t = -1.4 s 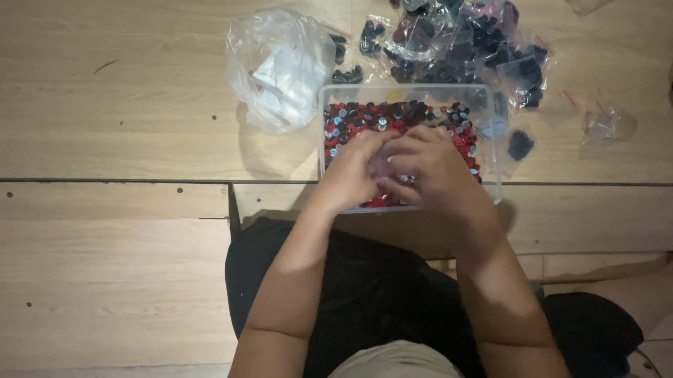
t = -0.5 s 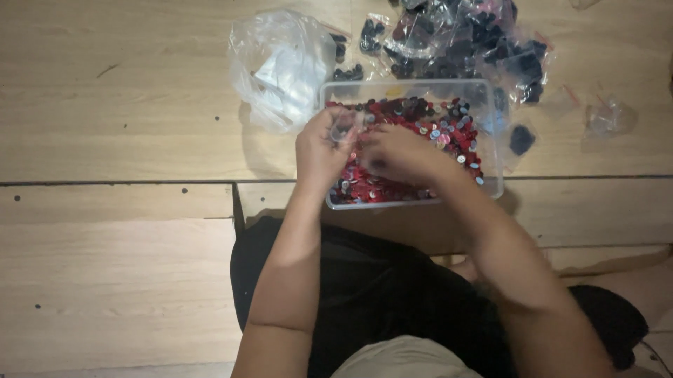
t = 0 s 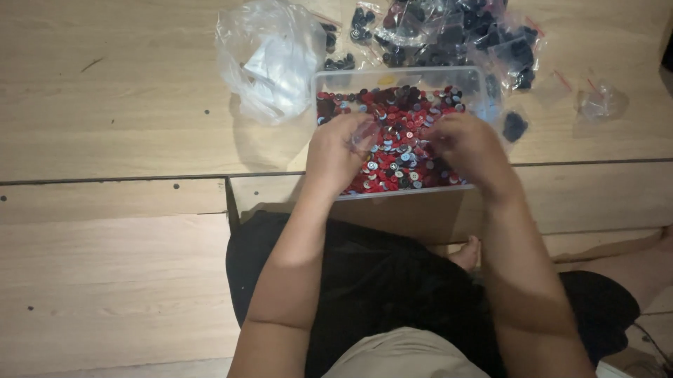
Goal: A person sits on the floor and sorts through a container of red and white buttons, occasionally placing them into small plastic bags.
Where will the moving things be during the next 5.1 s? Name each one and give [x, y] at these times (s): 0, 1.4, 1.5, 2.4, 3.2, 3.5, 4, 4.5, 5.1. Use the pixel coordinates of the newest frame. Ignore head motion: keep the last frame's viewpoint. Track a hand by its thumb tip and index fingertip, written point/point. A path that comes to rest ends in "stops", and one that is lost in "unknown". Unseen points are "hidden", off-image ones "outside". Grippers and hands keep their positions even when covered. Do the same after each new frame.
small clear plastic bag with light blue buttons: [364, 135] [374, 145] [375, 144] [375, 143] [373, 143] [373, 144] [377, 152] [379, 156] [382, 149]
left hand: [376, 139]/[374, 121] [379, 153]/[379, 128] [380, 153]/[379, 127] [378, 154]/[376, 126] [379, 154]/[378, 126] [377, 153]/[375, 127] [379, 160]/[382, 134] [405, 178]/[383, 136] [404, 160]/[392, 141]
right hand: [434, 148]/[429, 145] [409, 120]/[405, 118] [407, 117]/[403, 113] [417, 119]/[413, 116] [397, 130]/[388, 124] [394, 171]/[392, 166] [391, 155]/[382, 149] [403, 171]/[407, 162] [409, 144]/[408, 134]

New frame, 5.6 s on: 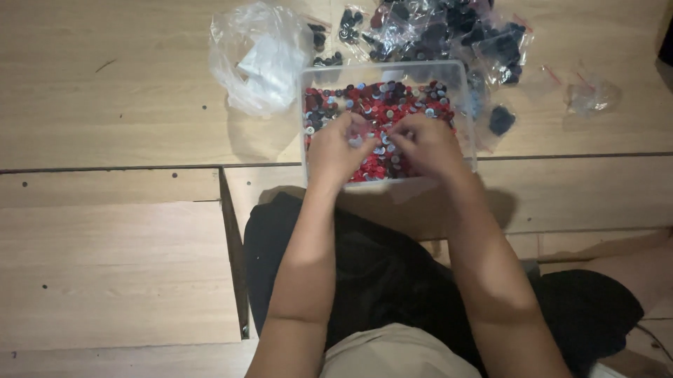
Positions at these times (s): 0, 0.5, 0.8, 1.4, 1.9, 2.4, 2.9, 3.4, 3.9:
right hand: [393, 140]/[390, 138] [393, 147]/[390, 139] [394, 146]/[393, 145] [381, 150]/[382, 146] [378, 127]/[373, 125] [405, 143]/[403, 136] [425, 133]/[420, 129] [404, 147]/[396, 139] [384, 128]/[379, 121]

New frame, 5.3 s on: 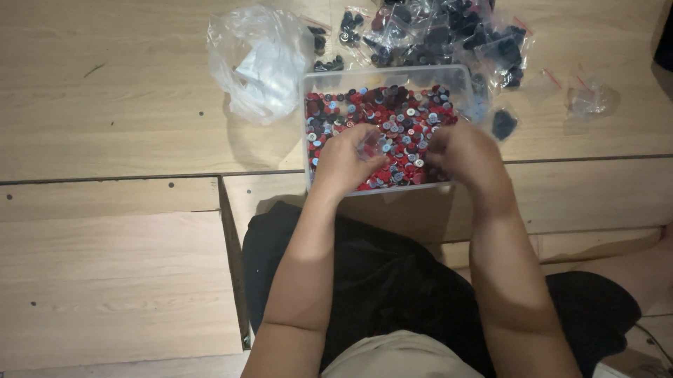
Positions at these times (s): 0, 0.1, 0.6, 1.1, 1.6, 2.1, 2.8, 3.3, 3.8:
right hand: [430, 164]/[428, 155] [425, 168]/[418, 156] [418, 135]/[409, 129] [401, 141]/[399, 133] [383, 140]/[372, 130] [385, 160]/[386, 151] [374, 141]/[369, 136] [426, 148]/[420, 143] [407, 145]/[407, 138]

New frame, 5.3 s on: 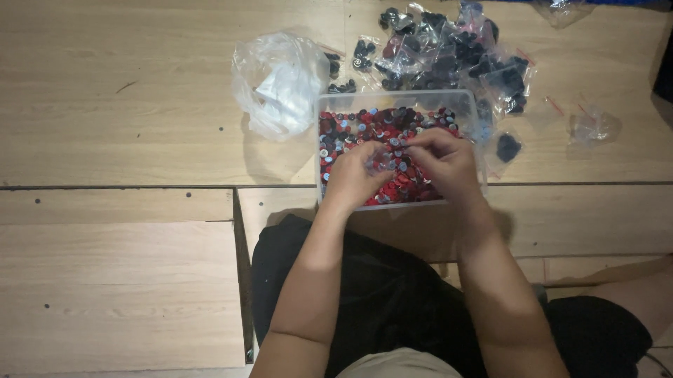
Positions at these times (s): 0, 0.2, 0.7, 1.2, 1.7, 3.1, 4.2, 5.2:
small clear plastic bag with light blue buttons: [380, 161] [379, 161] [376, 161] [377, 160] [378, 163] [378, 160] [377, 162] [367, 156]
right hand: [407, 150]/[404, 142] [400, 151]/[393, 141] [423, 150]/[425, 135] [395, 180]/[394, 176] [394, 157]/[389, 152] [410, 149]/[411, 147] [390, 155]/[386, 149] [441, 145]/[435, 129]

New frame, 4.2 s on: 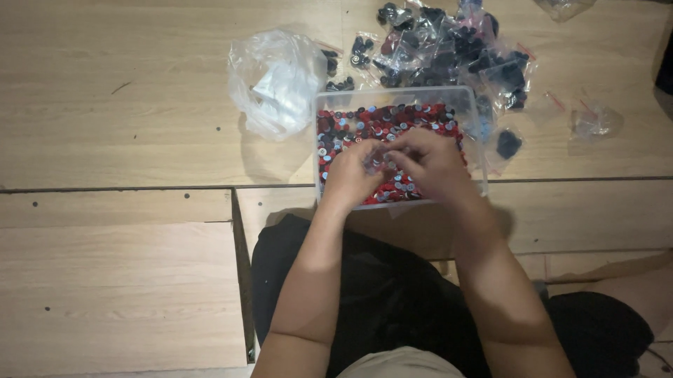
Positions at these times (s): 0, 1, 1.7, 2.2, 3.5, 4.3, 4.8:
small clear plastic bag with light blue buttons: [376, 161] [366, 155] [368, 156] [365, 154] [365, 155] [365, 153] [358, 152]
left hand: [386, 175]/[387, 149] [386, 163]/[375, 145] [387, 164]/[377, 146] [387, 160]/[374, 143] [386, 163]/[374, 147] [385, 161]/[373, 142] [377, 154]/[369, 138]
right hand: [390, 154]/[386, 148] [441, 143]/[435, 127] [428, 161]/[419, 161] [409, 175]/[407, 172] [414, 162]/[412, 162] [408, 162]/[408, 159] [388, 152]/[382, 142]

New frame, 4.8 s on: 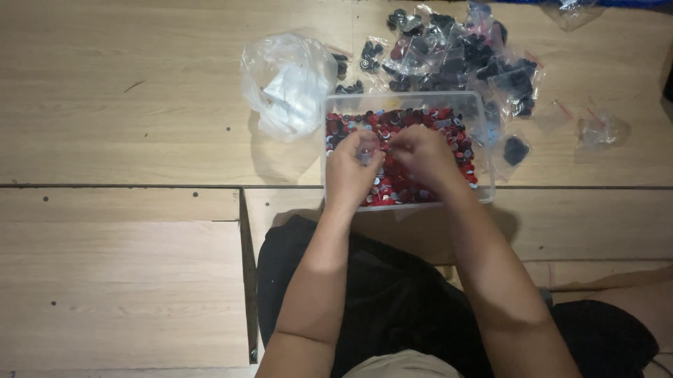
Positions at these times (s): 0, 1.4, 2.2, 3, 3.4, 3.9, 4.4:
small clear plastic bag with light blue buttons: [366, 153] [344, 147] [361, 149] [351, 149] [373, 156] stops
left hand: [385, 156]/[377, 139] [362, 145]/[353, 127] [372, 153]/[366, 136] [375, 150]/[363, 131] [394, 161]/[385, 141] [392, 172]/[386, 148] [394, 170]/[384, 152]
right hand: [396, 154]/[390, 144] [389, 177]/[377, 171] [383, 142]/[380, 135] [378, 164]/[373, 161] [412, 157]/[403, 140] [407, 150]/[400, 138] [380, 149]/[372, 154]

